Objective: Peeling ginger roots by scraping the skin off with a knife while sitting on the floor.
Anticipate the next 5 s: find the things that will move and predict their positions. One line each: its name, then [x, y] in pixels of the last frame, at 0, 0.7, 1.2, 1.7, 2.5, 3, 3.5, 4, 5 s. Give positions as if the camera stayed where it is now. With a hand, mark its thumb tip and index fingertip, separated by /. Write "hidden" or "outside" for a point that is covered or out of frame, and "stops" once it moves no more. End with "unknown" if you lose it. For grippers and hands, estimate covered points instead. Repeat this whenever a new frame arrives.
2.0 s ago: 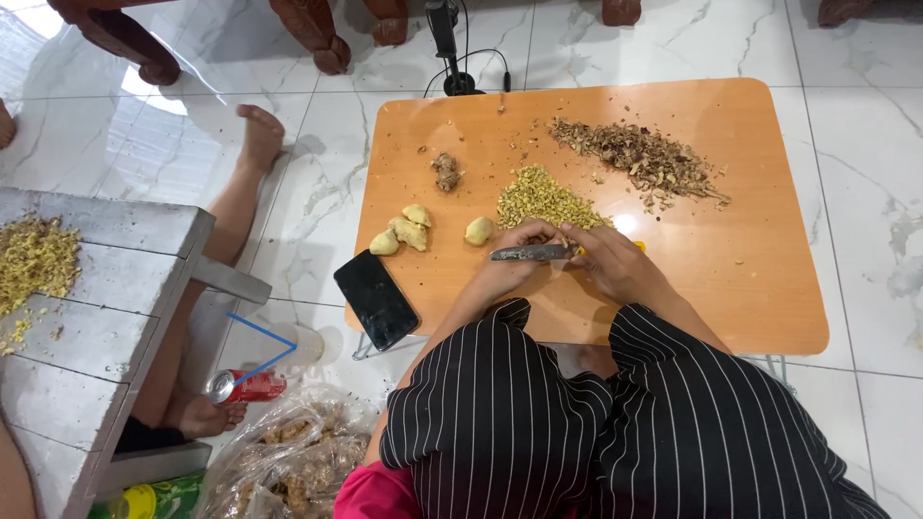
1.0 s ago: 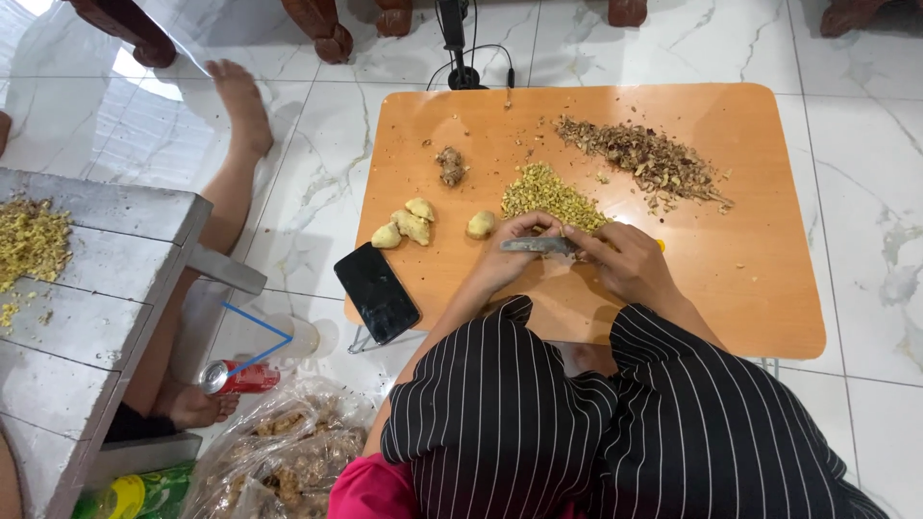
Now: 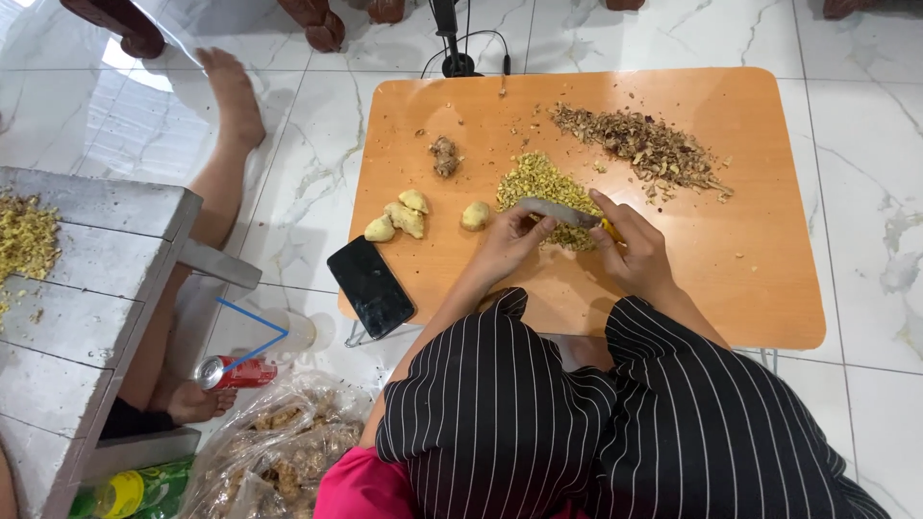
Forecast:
knife with yellow handle: [588, 222] [572, 235] [580, 222] [573, 237] [572, 241] [567, 243] [598, 217] [609, 232] [688, 255]
left hand: [564, 217]/[569, 214] [561, 223]/[565, 228] [566, 239]/[565, 243] [560, 232]/[561, 234] [561, 232]/[565, 236] [566, 235]/[567, 241] [565, 235]/[569, 230] [442, 196]/[437, 171] [474, 460]/[494, 410]
right hand: [593, 227]/[591, 193] [578, 242]/[569, 218] [586, 232]/[585, 220] [578, 245]/[573, 214] [574, 247]/[564, 225] [573, 247]/[574, 243] [602, 221]/[594, 202] [613, 215]/[608, 201] [682, 209]/[694, 189]

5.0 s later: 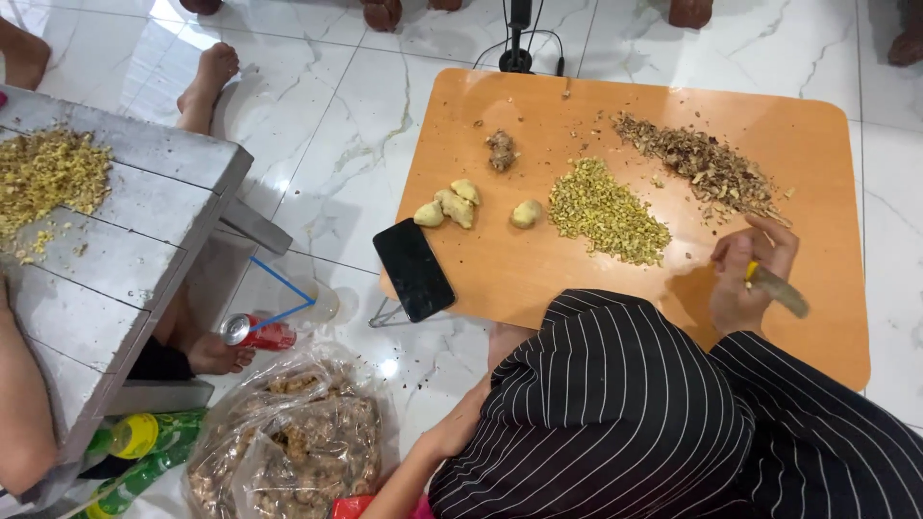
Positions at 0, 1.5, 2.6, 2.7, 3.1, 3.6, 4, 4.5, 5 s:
knife with yellow handle: [760, 277] [690, 222] [672, 240] [672, 240] [672, 240] [672, 240] [667, 232] [669, 230] [716, 207]
unpeeled brown ginger root: [500, 150] [500, 150] [500, 150] [500, 150] [500, 150] [500, 150] [498, 162] [569, 178] [564, 204]
left hand: [519, 460]/[538, 413] [470, 498]/[474, 475] [435, 364]/[431, 344] [422, 351]/[418, 332] [345, 266]/[363, 248] [338, 266]/[342, 245] [511, 191]/[503, 159] [536, 188]/[558, 179] [526, 218]/[540, 205]
right hand: [742, 237]/[753, 219] [691, 254]/[710, 223] unknown

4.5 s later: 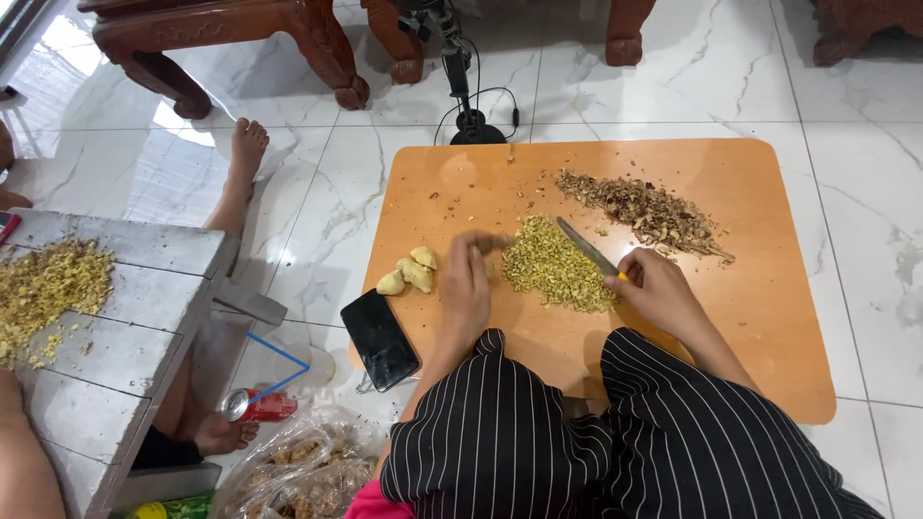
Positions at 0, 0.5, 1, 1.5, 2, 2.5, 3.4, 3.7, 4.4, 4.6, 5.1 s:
knife with yellow handle: [613, 271] [651, 246] [644, 246] [608, 281] [611, 295] [648, 288] [606, 267] [601, 278] [598, 294] [597, 295] [611, 297]
unpeeled brown ginger root: [493, 242] [491, 269] [469, 302] [478, 286] stops
round peeled ginger knob: [453, 283] [453, 283] [453, 283] [447, 263] [452, 264] [471, 259] [553, 240] [555, 247] [565, 256] stops
pile of diced yellow ginger: [557, 267] [557, 267] [557, 267] [549, 263] [553, 262] [563, 264] [556, 246] stops
left hand: [477, 244]/[498, 233] [476, 270]/[489, 255] [465, 278]/[453, 254] [454, 269]/[444, 247] [460, 266]/[440, 245] [480, 262]/[453, 239] [549, 258]/[549, 217] [557, 269]/[545, 229] [561, 285]/[556, 244] [561, 286]/[557, 245] [565, 283]/[559, 236]
right hand: [610, 284]/[622, 276] [644, 250]/[658, 245] [641, 249]/[651, 244] [612, 279]/[596, 272] [597, 294]/[593, 279] [630, 290]/[633, 281] [609, 266]/[588, 239] [600, 277]/[582, 232] [591, 300]/[571, 244] [588, 302]/[572, 247] [599, 295]/[583, 236]

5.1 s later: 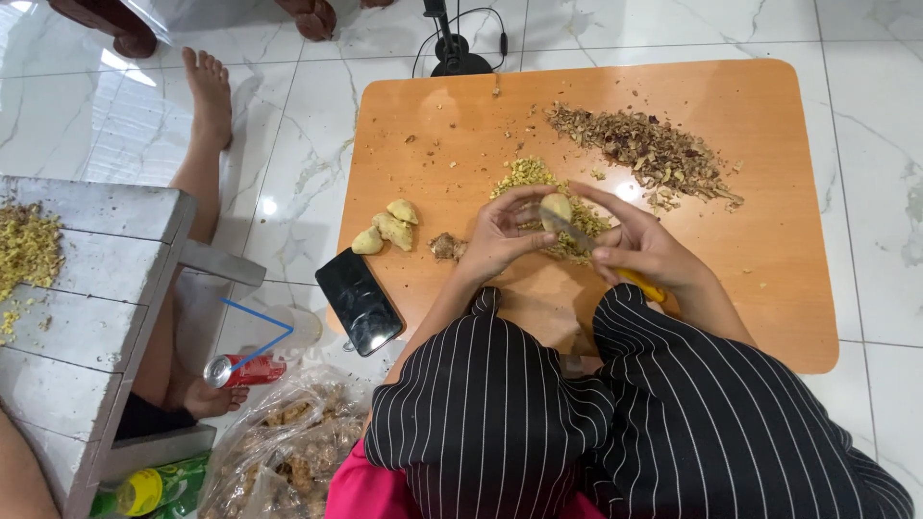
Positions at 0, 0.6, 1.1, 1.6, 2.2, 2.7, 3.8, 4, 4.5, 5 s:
knife with yellow handle: [607, 257] [591, 252] [591, 260] [596, 258] [593, 258] [593, 258] [582, 259] [581, 256] [585, 254] [589, 253]
round peeled ginger knob: [555, 212] [547, 213] [544, 220] [554, 219] [552, 222] [553, 223] [558, 233] [557, 232] stops
left hand: [557, 238]/[550, 185] [545, 222]/[546, 190] [542, 239]/[548, 199] [555, 248]/[548, 197] [550, 249]/[543, 202] [552, 249]/[543, 204] [558, 263]/[550, 222] [556, 261]/[546, 221] stops
right hand: [594, 250]/[577, 184] [586, 253]/[563, 193] [588, 262]/[560, 206] [588, 262]/[563, 202] [585, 263]/[559, 202] [587, 265]/[559, 207] [581, 262]/[567, 223] [582, 259]/[567, 218] [580, 265]/[563, 205] [583, 258]/[568, 220]

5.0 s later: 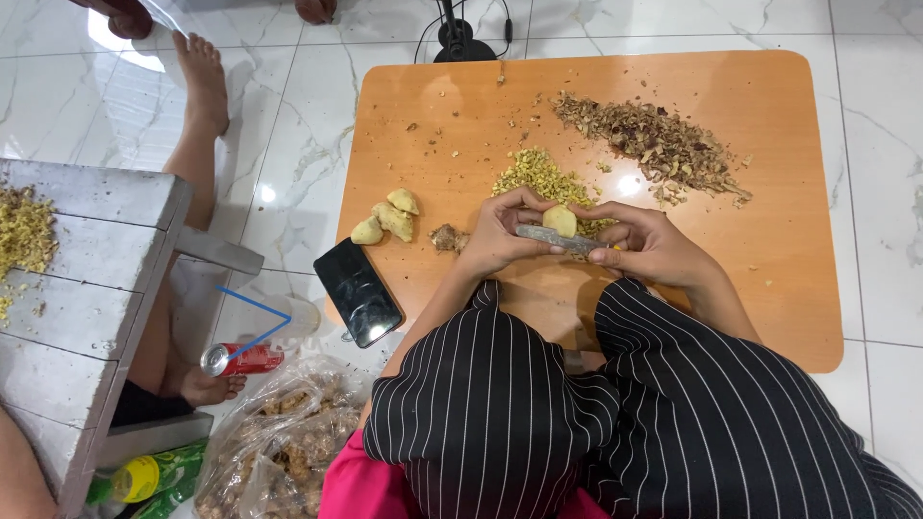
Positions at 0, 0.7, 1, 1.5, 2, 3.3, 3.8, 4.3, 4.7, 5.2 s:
knife with yellow handle: [597, 248] [582, 244] [592, 242] [580, 240] [583, 247] [586, 235] [582, 221] [587, 220] [615, 199] [615, 198]
round peeled ginger knob: [560, 222] [569, 228] [556, 218] [570, 231] [568, 236] [555, 219] [563, 222] [567, 223] [569, 222] [453, 180]
left hand: [561, 249]/[550, 210] [567, 255]/[553, 216] [555, 247]/[543, 207] [567, 258]/[557, 218] [566, 264]/[560, 221] [556, 241]/[549, 200] [563, 248]/[557, 207] [563, 248]/[558, 209] [566, 246]/[564, 197] [451, 205]/[454, 164]
right hand: [591, 253]/[577, 214] [576, 249]/[570, 197] [589, 252]/[575, 192] [581, 252]/[569, 216] [585, 259]/[568, 212] [586, 245]/[571, 201] [583, 234]/[572, 206] [586, 230]/[576, 207] [611, 200]/[606, 181] [611, 197]/[608, 175]

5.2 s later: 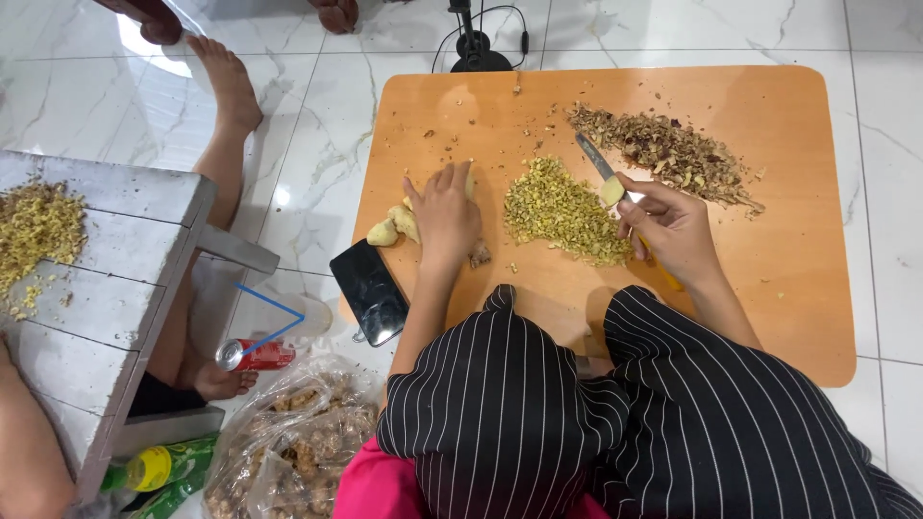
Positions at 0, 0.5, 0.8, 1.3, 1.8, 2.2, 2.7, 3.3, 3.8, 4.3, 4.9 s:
knife with yellow handle: [625, 203] [614, 198] [638, 193] [599, 236] [602, 238] [601, 239] [602, 238] [598, 244] [601, 228] [610, 220] [597, 227]
pale ginger slice: [611, 190] [596, 189] [577, 194] [552, 195] [555, 192] [561, 195] [571, 201] [577, 221] [599, 231] [609, 220] [595, 227]
thin pale ginger slice: hidden hidden hidden hidden hidden hidden hidden hidden [589, 254] [568, 278] [543, 306]
left hand: [463, 207]/[466, 167] [591, 200]/[593, 192] [571, 199]/[570, 186] [549, 196]/[549, 182] [551, 196]/[555, 177] [554, 200]/[555, 168] [561, 214]/[560, 186] [564, 231]/[553, 187] [585, 254]/[577, 202] [566, 277]/[570, 275] [576, 232]/[577, 230]
right hand: [621, 202]/[618, 181] [610, 203]/[608, 176] [625, 192]/[639, 152] [591, 247]/[584, 201] [591, 245]/[584, 203] [590, 248]/[582, 205] [592, 247]/[585, 201] [592, 256]/[584, 207] [599, 239]/[596, 213] [603, 225]/[605, 199] [596, 231]/[594, 202]

